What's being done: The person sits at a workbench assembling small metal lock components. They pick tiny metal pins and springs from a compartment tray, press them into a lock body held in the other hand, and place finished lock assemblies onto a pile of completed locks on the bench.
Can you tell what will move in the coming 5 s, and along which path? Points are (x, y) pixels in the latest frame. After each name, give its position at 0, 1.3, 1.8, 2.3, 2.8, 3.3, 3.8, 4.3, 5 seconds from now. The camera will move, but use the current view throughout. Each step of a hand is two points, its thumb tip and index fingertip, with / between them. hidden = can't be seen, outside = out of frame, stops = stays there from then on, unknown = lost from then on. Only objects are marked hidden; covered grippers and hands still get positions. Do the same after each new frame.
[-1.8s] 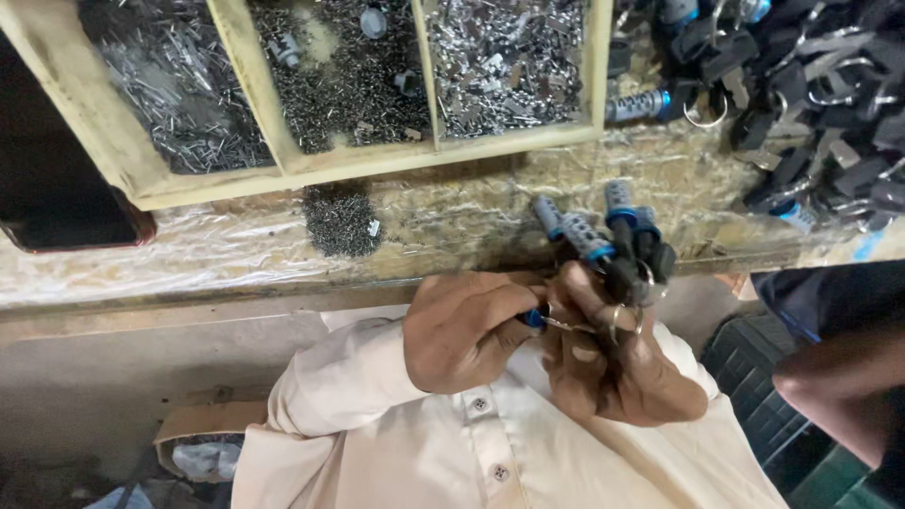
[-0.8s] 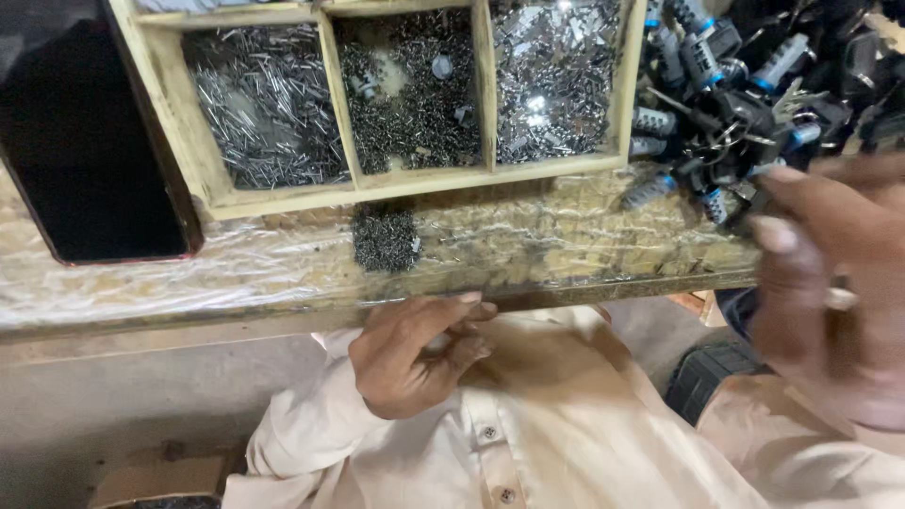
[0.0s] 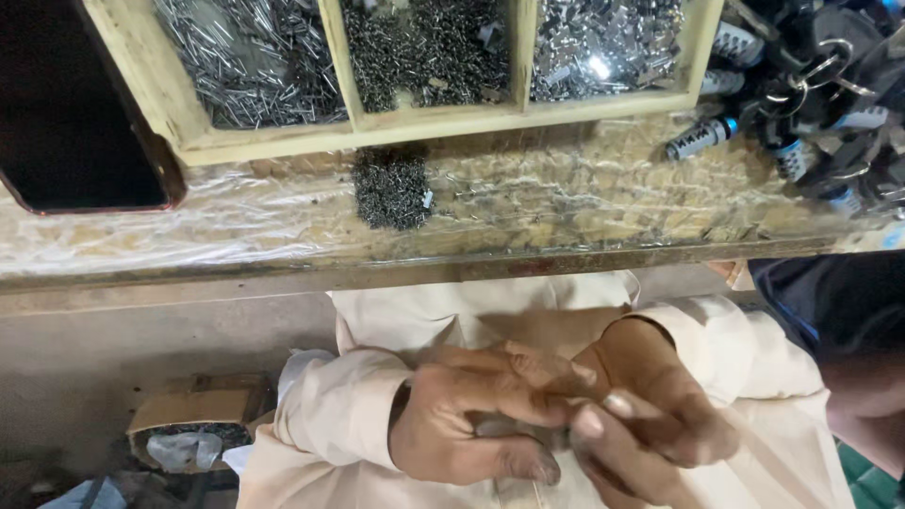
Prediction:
small metal lock plate: hidden (535, 308) (544, 322) (489, 288) (505, 281) (491, 267) (457, 291) (515, 287) (513, 296)
left hand: (538, 447)/(541, 407) (516, 326)/(509, 309) (525, 336)/(521, 325) (470, 295)/(464, 285) (496, 291)/(491, 282) (474, 275)/(473, 264) (465, 290)/(457, 273) (495, 294)/(492, 285) (495, 298)/(499, 284)
right hand: (597, 398)/(603, 416) (568, 314)/(566, 307) (587, 308)/(575, 303) (371, 117)/(321, 88) (472, 54)/(438, 54) (380, 91)/(339, 75) (562, 242)/(556, 235) (551, 284)/(553, 279) (537, 287)/(535, 281)

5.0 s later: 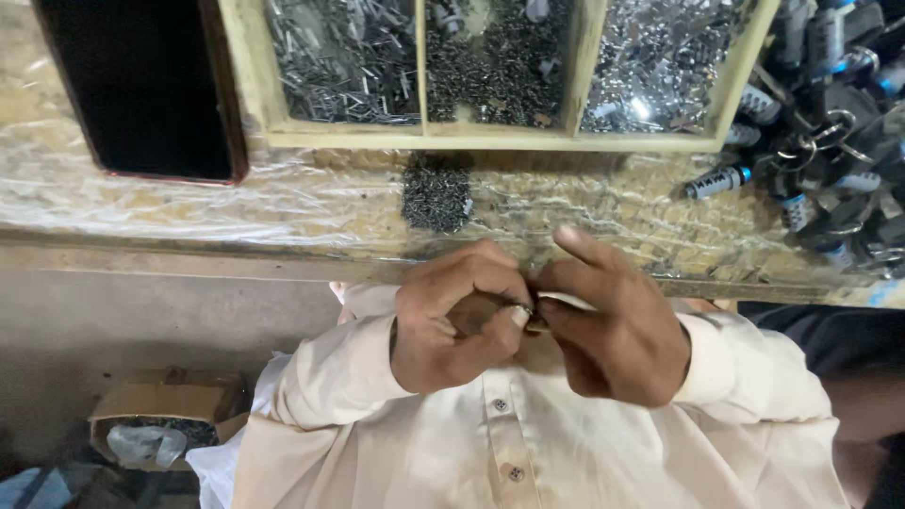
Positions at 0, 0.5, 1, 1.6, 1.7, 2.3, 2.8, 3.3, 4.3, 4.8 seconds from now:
small metal lock plate: (530, 312) (504, 302) (524, 310) (530, 337) hidden hidden hidden hidden hidden hidden
grey lock cylinder: hidden hidden outside (564, 332) (556, 344) (546, 296) hidden hidden (503, 348) (519, 362)
blue lock cap: hidden hidden hidden hidden hidden hidden hidden (627, 294) (510, 349) (530, 367)
left hand: (513, 313)/(519, 299) (491, 296)/(494, 287) (504, 311)/(511, 297) (514, 340)/(512, 336) (522, 344)/(515, 338) (553, 331)/(550, 299) (517, 325)/(519, 321) (518, 318)/(527, 310) (511, 340)/(495, 264) (543, 362)/(552, 336)
right hand: (552, 307)/(554, 300) (574, 205)/(601, 145) (607, 85)/(590, 51) (579, 335)/(583, 305) (574, 345)/(567, 311) (574, 310)/(582, 298) outside (662, 243)/(648, 223) (538, 361)/(556, 347) (718, 266)/(737, 217)

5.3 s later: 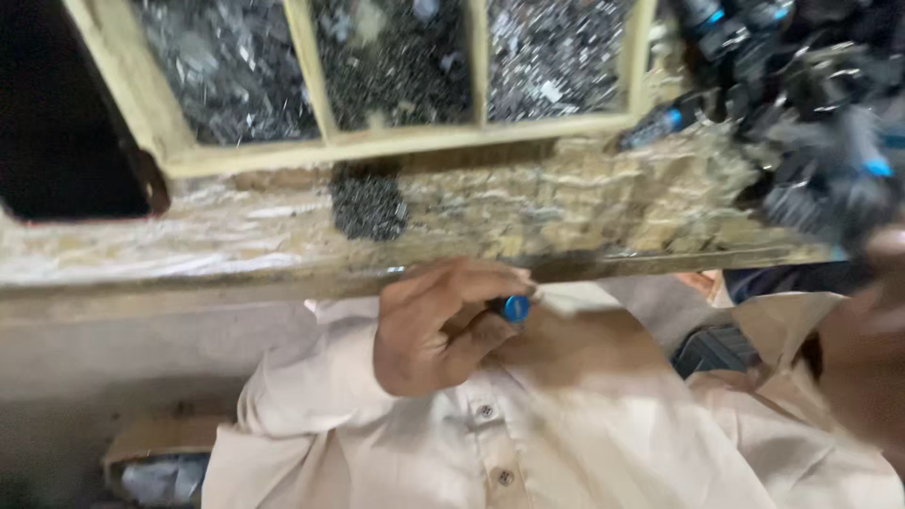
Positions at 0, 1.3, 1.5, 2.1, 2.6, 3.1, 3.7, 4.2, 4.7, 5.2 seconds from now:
small metal lock plate: hidden hidden hidden hidden hidden hidden hidden (479, 375) (462, 388) (467, 334)
left hand: (511, 321)/(506, 287) (521, 331)/(494, 276) (516, 326)/(493, 277) (496, 326)/(481, 290) (510, 322)/(487, 282) (505, 316)/(481, 272) (523, 444)/(552, 417) (461, 380)/(466, 369) (451, 386)/(465, 374) (450, 336)/(458, 324)

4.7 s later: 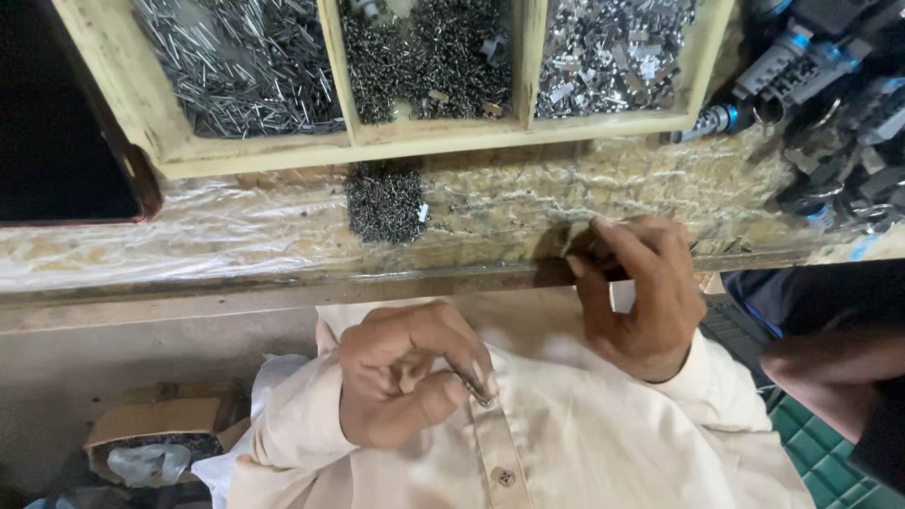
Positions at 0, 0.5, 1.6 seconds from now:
small metal lock plate: (478, 392) (483, 335) (536, 327)
left hand: (468, 390)/(480, 376) (464, 336)/(475, 325) (516, 335)/(517, 319)
right hand: (584, 243)/(593, 221) (572, 202)/(558, 188) (554, 312)/(550, 305)

